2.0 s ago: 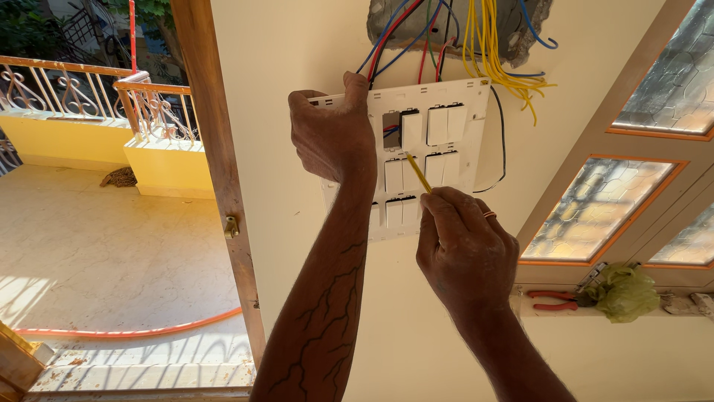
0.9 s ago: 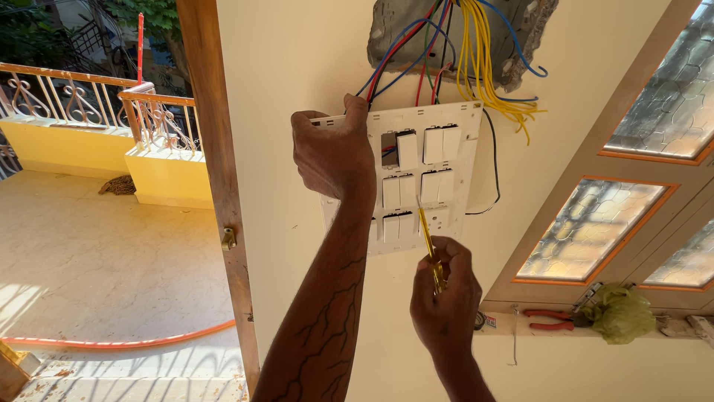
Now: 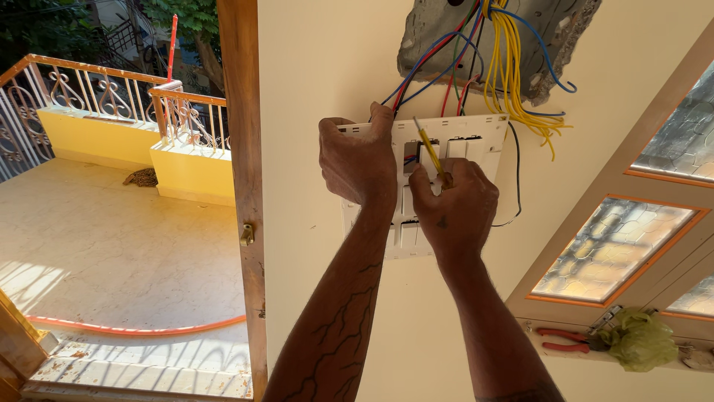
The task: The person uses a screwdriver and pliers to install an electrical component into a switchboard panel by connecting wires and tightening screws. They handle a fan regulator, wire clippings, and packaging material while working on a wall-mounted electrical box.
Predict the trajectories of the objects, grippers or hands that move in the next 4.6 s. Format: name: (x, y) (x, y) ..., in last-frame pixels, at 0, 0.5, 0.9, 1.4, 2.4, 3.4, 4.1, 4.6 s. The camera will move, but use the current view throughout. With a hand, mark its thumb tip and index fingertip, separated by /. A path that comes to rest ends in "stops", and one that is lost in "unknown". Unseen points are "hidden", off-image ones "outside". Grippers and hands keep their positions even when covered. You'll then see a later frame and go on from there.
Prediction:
white switchboard panel: (422, 186) (424, 185) (421, 184) (422, 185) (422, 188) (423, 188) (424, 233) (441, 275)
yellow tester screwdriver: (432, 153) (409, 158) (417, 142) (414, 141) (430, 139) (410, 145) (411, 266) (462, 360)
white rocker switch module: (430, 160) (418, 160) (414, 161) (416, 164) (417, 163) (414, 166) hidden hidden
left hand: (381, 106)/(355, 131) (383, 107)/(356, 136) (382, 109)/(356, 138) (382, 112)/(356, 138) (386, 109)/(359, 137) (383, 112)/(358, 143) (352, 202)/(347, 220) (383, 267)/(367, 238)
right hand: (418, 168)/(439, 177) (408, 169)/(432, 184) (410, 160)/(423, 169) (402, 185)/(436, 113) (409, 183)/(427, 120) (407, 198)/(435, 126) (434, 242)/(435, 229) (477, 298)/(467, 298)

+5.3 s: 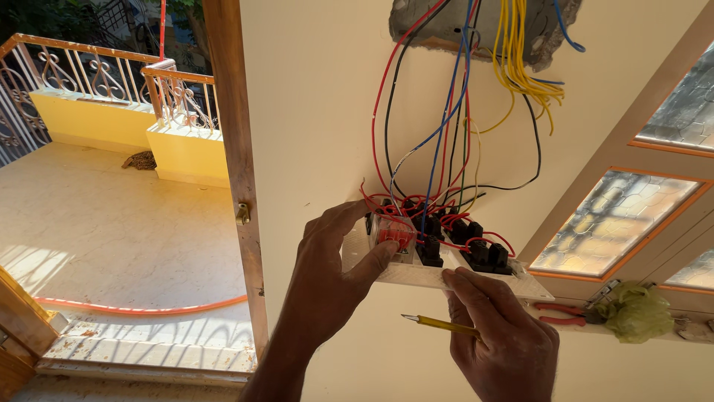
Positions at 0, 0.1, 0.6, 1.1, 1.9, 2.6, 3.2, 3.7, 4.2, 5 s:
yellow tester screwdriver: (452, 327) (448, 325) (487, 170) (477, 169) (555, 197) (570, 212) (561, 208) (479, 167) (452, 193) (403, 195)
left hand: (389, 249)/(372, 205) (394, 248)/(379, 200) (410, 209)/(418, 201) (406, 221)/(412, 214) (388, 192)/(333, 160) (449, 230)/(457, 227) (453, 209)/(443, 201) (437, 196)/(432, 189) (467, 211)/(457, 205) (417, 204)/(407, 194)
right hand: (448, 290)/(450, 274) (444, 299)/(448, 277) (440, 202)/(427, 195) (430, 200)/(424, 199) (472, 200)/(470, 186) (476, 227)/(475, 223) (511, 218)/(509, 176) (475, 197)/(462, 182) (492, 223)/(467, 203) (558, 310)/(565, 321)

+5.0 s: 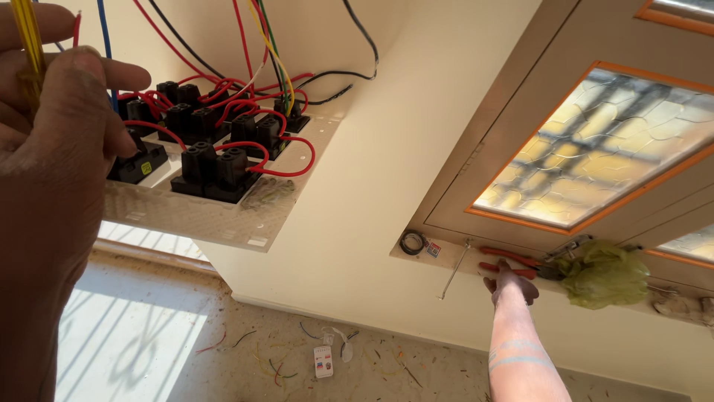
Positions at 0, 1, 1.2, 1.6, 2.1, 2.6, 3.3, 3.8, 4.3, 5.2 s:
yellow tester screwdriver: (30, 45) (85, 37) (104, 36) (110, 18) outside outside outside (28, 11) (72, 29) (32, 40)
red-handled pliers: (522, 265) (457, 300) (434, 290) (318, 297) (267, 285) outside outside (112, 266) outside (181, 264)
left hand: (78, 69)/(84, 51) (112, 58)/(120, 61) (121, 59)/(123, 60) (120, 55)/(117, 55) (120, 57)/(133, 62) (107, 58)/(107, 55) (53, 88)/(91, 94) (48, 96)/(79, 102) (82, 101)/(109, 97) (40, 117)/(75, 125)
right hand: (505, 259)/(511, 273) (463, 310)/(436, 279) (386, 311)/(385, 288) (335, 329)/(334, 303) (287, 312)/(293, 246) outside/(188, 341) (1, 356)/(38, 239) (146, 298)/(171, 249) outside (183, 322)/(223, 310)

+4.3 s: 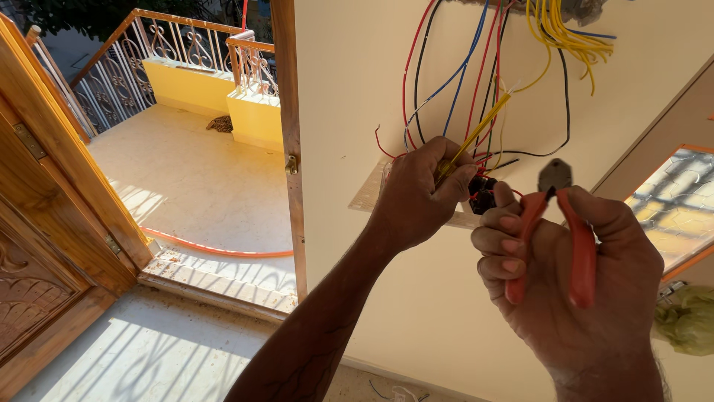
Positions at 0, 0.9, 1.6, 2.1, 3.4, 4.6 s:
yellow tester screwdriver: (471, 138) (471, 144) (474, 149) (476, 160) (470, 171) hidden
red-handled pliers: (553, 218) (505, 255) (485, 235) (494, 240) (549, 239) (602, 311)
left hand: (471, 169)/(467, 167) (469, 175)/(469, 180) (461, 185)/(440, 196) (463, 188)/(460, 200) (489, 205)/(446, 193) (424, 174)/(406, 176)
right hand: (581, 194)/(522, 205) (485, 294)/(489, 294) (465, 260)/(474, 308) (483, 257)/(500, 294) (534, 254)/(509, 247) (585, 305)/(602, 321)

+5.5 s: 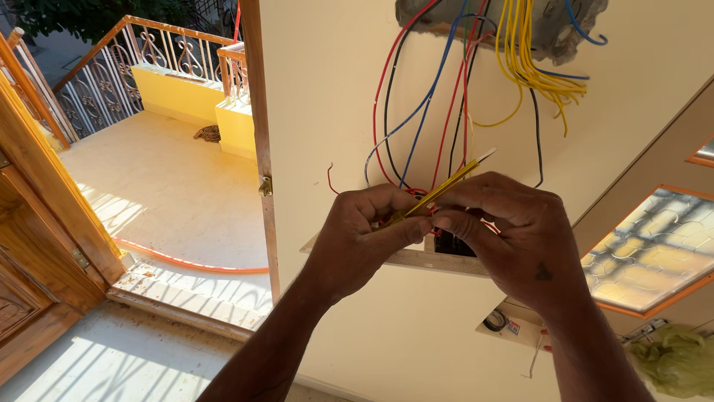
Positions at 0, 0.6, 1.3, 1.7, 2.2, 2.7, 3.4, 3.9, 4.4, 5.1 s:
yellow tester screwdriver: (435, 193) (417, 171) (393, 163) (382, 160) (381, 160) (378, 160) (355, 163) (358, 165) (315, 156) (483, 181)
red-handled pliers: (569, 345) (537, 342) stops
left hand: (424, 223)/(428, 217) (412, 214)/(417, 216) (407, 202)/(409, 214) (403, 199)/(409, 210) (406, 199)/(406, 211) (406, 202)/(410, 207) (397, 196)/(401, 201) (400, 204)/(401, 209) (349, 172)/(368, 154) (377, 197)/(341, 158)
right hand: (436, 217)/(433, 198) (428, 203)/(439, 236) (444, 200)/(451, 229) (413, 212)/(415, 191) (438, 192)/(442, 212) (427, 201)/(421, 199) (428, 208)/(417, 197) (417, 206)/(412, 202) (393, 215)/(421, 162) (546, 171)/(524, 166)

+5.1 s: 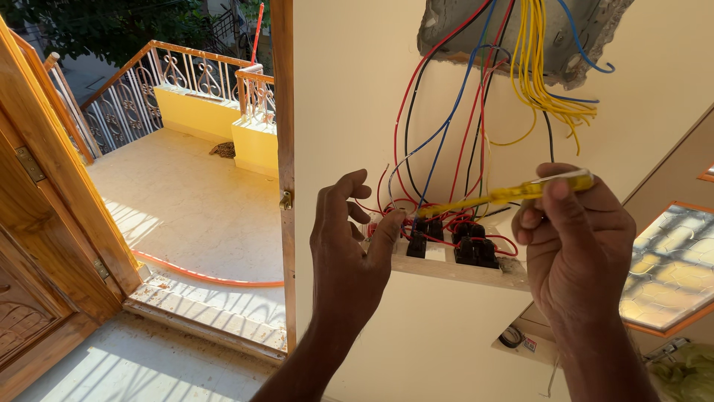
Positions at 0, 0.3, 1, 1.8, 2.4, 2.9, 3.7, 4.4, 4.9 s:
yellow tester screwdriver: (502, 197) (527, 198) (478, 153) (447, 151) (431, 158) (432, 167) (439, 176) (435, 178) (436, 170)
left hand: (403, 211)/(368, 175) (397, 213)/(403, 199) (399, 239)/(407, 230) (397, 250)/(407, 238) (413, 247)/(409, 245) (411, 249)/(409, 244) (403, 250)/(406, 248) stops
right hand: (562, 188)/(541, 183) (601, 186)/(575, 185) (462, 127)/(507, 84) (432, 129)/(455, 85) (404, 137)/(419, 133) (421, 157)/(446, 151) (431, 175)/(447, 168) (434, 168)/(442, 161) (448, 174)/(443, 170)

